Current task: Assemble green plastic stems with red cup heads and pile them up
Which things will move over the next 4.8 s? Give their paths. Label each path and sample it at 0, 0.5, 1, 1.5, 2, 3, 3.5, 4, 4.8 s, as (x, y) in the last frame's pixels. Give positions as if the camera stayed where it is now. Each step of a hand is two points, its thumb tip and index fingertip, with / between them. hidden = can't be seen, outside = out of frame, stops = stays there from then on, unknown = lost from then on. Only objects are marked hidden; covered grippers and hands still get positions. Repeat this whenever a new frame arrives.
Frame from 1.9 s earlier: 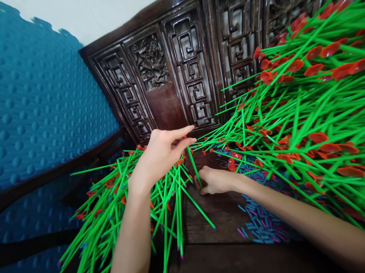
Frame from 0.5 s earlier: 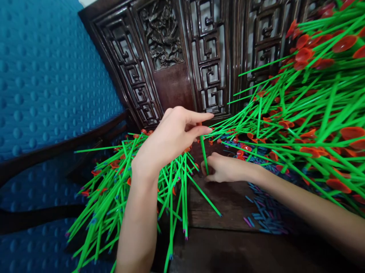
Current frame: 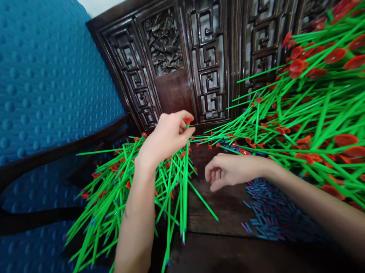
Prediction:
green stem with red cup head: hidden hidden hidden (211, 162) (215, 160) (198, 132) (197, 131) (198, 132) (180, 129)
left hand: (194, 131)/(194, 125) (171, 164)/(170, 156) (177, 157)/(179, 143) (211, 153)/(218, 136) (218, 160)/(229, 163) (211, 136)/(211, 134) (211, 136)/(211, 134) (211, 138)/(212, 135) (203, 126)/(211, 120)
right hand: (212, 193)/(210, 186) (238, 159)/(227, 161) (230, 157)/(229, 157) (208, 136)/(198, 133) (208, 150)/(200, 140) (240, 164)/(231, 162) (238, 165)/(230, 162) (245, 181)/(227, 170) (207, 140)/(202, 141)

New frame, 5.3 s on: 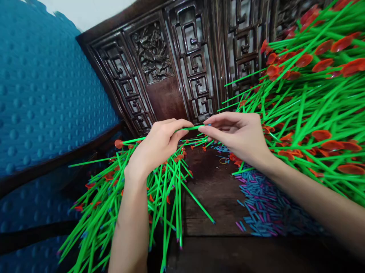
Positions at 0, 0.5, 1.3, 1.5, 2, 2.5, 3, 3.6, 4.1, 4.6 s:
green stem with red cup head: (163, 134) (159, 134) (159, 135) (158, 134) (161, 137) (159, 137) (159, 138) (155, 137) (159, 140) (155, 140)
left hand: (188, 132)/(197, 128) (190, 131)/(196, 129) (189, 131)/(193, 131) (189, 132)/(194, 133) (192, 132)/(194, 136) (190, 131)/(192, 136) (191, 131)/(193, 135) (191, 134)/(193, 138) (192, 133)/(192, 139) (190, 130)/(190, 136)

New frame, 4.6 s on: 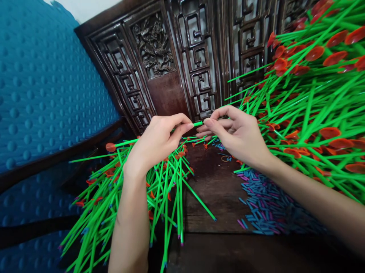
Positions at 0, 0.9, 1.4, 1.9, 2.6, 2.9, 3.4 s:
green stem with red cup head: (157, 135) (157, 136) (152, 136) (163, 144) (171, 108) (192, 141) (196, 157)
left hand: (193, 126)/(193, 132) (194, 129)/(199, 130) (192, 137)/(197, 139) (195, 153)/(200, 159) (180, 118)/(172, 110) (197, 132)/(183, 109) (203, 143)/(203, 138)
right hand: (202, 121)/(209, 124) (201, 128)/(198, 126) (197, 141)/(197, 137) (203, 163)/(198, 152) (195, 167)/(194, 161) (202, 193)/(203, 186) (208, 193)/(210, 187)

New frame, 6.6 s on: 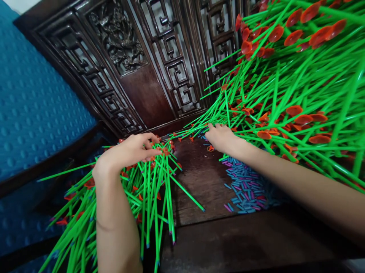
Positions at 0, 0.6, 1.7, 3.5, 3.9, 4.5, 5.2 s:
left hand: (167, 152)/(160, 145) (169, 151)/(162, 146) (170, 139)/(168, 132) (164, 119)/(163, 119) (164, 120)/(165, 121) stops
right hand: (215, 138)/(209, 137) (216, 128)/(209, 127) (193, 117)/(183, 117) (228, 170)/(218, 169) (220, 174)/(213, 175) (217, 170)/(206, 170) (223, 161)/(212, 158)

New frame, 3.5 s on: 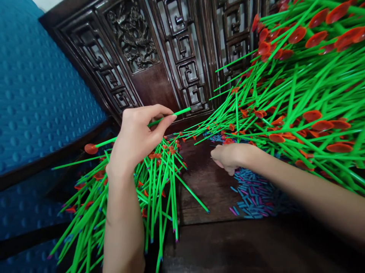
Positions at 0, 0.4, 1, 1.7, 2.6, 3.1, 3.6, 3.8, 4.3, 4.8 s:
left hand: (176, 117)/(175, 118) (177, 119)/(176, 120) (177, 119)/(176, 120) (178, 120)/(178, 121) stops
right hand: (235, 173)/(225, 172) (226, 177)/(219, 177) (224, 173)/(212, 172) (231, 164)/(219, 160) (235, 171)/(221, 169) (236, 169)/(222, 168) (233, 162)/(220, 157) (232, 161)/(220, 157) (219, 181)/(211, 181) (191, 128)/(189, 126)

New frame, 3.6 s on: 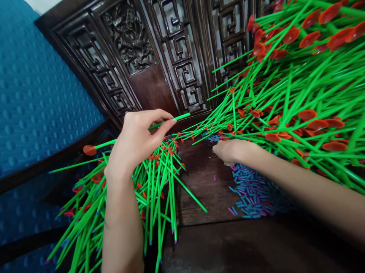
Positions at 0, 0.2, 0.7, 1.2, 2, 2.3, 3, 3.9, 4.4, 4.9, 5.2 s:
green stem with red cup head: (140, 133) (140, 132) (141, 133) (140, 134) (144, 133) (144, 133) (153, 132) (150, 133) (142, 129) (132, 103) (143, 112)
small purple plastic tube: (215, 178) (215, 178) hidden hidden hidden hidden hidden hidden (186, 110) hidden hidden
left hand: (175, 122)/(176, 123) (176, 122)/(177, 124) (177, 123)/(178, 125) (175, 123)/(176, 124) (174, 122)/(177, 124) (174, 122)/(178, 124) (176, 119)/(179, 125) (175, 122)/(178, 127) (171, 119)/(175, 123) (159, 102)/(148, 97) (151, 88)/(124, 50)
right hand: (231, 162)/(219, 157) (230, 161)/(218, 157) (218, 181)/(210, 181) (189, 128)/(187, 127) (190, 111)/(195, 108) (191, 110)/(195, 108) (194, 106)/(199, 101) (191, 107)/(199, 105) (185, 115)/(191, 115) (178, 151)/(178, 140) (185, 166)/(187, 163)

